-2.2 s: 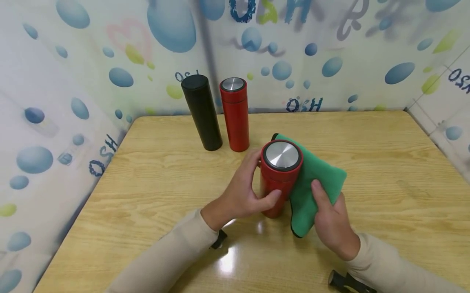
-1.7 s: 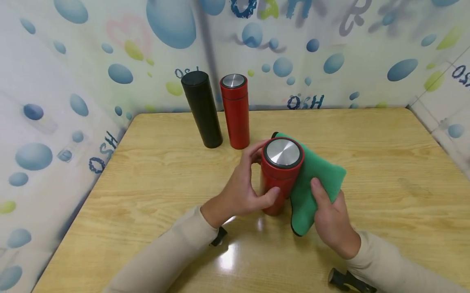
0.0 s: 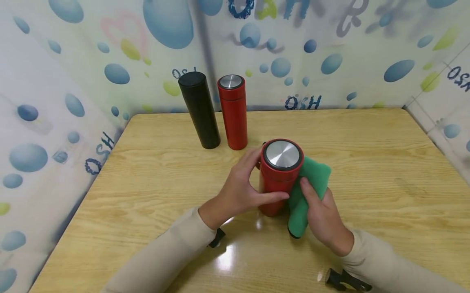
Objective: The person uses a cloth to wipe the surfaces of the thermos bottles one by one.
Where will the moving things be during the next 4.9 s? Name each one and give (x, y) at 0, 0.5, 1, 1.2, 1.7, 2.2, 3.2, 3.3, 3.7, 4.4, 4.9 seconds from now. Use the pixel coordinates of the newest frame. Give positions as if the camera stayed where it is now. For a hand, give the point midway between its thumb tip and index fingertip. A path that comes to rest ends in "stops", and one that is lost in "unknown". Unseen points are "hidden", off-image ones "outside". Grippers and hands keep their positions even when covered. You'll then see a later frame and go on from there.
red thermos bottle with silver top: (278, 180) (277, 180) (276, 181) (271, 181) (253, 166) (250, 177) (260, 173) (263, 174) (264, 182) (232, 169) (227, 168)
green cloth with black trim: (306, 185) (307, 185) (306, 185) (303, 186) (307, 176) (304, 175) (309, 175) (307, 178) (295, 200) (288, 189) (289, 189)
left hand: (277, 170) (272, 168) (279, 173) (277, 168) (267, 157) (268, 168) (273, 164) (273, 163) (270, 166) (224, 149) (222, 149)
right hand: (293, 173) (292, 173) (293, 177) (294, 176) (309, 171) (302, 174) (309, 173) (308, 173) (290, 183) (288, 181) (292, 179)

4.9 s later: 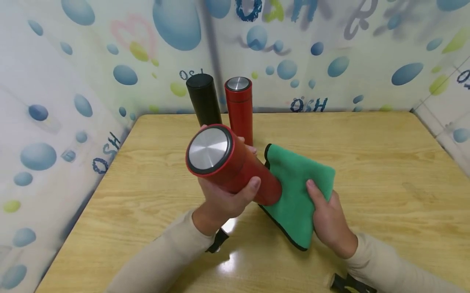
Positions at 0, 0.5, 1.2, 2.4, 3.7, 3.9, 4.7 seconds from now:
red thermos bottle with silver top: (238, 169) (236, 164) (264, 127) (275, 117) stops
green cloth with black trim: (296, 191) (296, 192) (286, 205) (281, 209) (284, 206) (290, 198) (311, 188)
black thermos bottle: (206, 111) (206, 111) (206, 111) (206, 111) (209, 118) (210, 127) (278, 180)
left hand: (231, 151) (233, 146) (263, 110) (271, 106) (201, 102) (205, 111) (274, 170)
right hand: (298, 181) (299, 182) (292, 190) (283, 195) (288, 191) (295, 186) (306, 188)

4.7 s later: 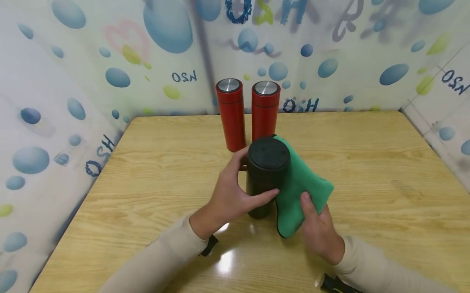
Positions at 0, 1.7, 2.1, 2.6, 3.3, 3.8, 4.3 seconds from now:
right hand: (294, 186) (287, 187) (283, 182) stops

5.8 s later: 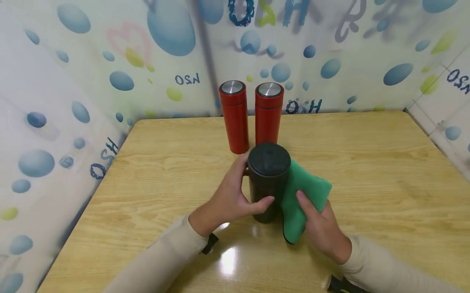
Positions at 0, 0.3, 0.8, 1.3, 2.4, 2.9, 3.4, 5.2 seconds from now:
green cloth with black trim: (300, 194) (299, 194) (300, 195) (296, 200) (297, 198) (295, 202) (304, 182) hidden
black thermos bottle: (267, 185) (266, 184) (268, 185) (264, 187) (265, 184) (260, 184) (234, 181) (251, 200)
left hand: (263, 174) (259, 173) (264, 175) (268, 182) (260, 171) (266, 173) (259, 174) (255, 181)
right hand: (289, 187) (287, 186) (287, 186) (282, 190) (284, 187) (284, 189) (303, 181) unknown

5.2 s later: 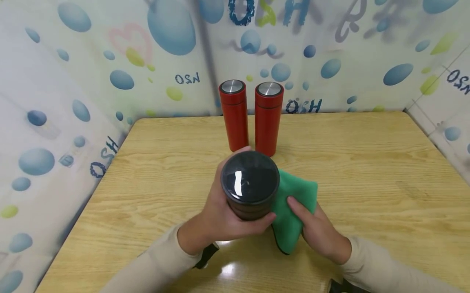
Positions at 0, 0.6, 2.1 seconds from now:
green cloth with black trim: hidden (279, 206) (272, 214)
black thermos bottle: (250, 198) (219, 182) (196, 123)
left hand: (254, 179) (218, 166) (191, 103)

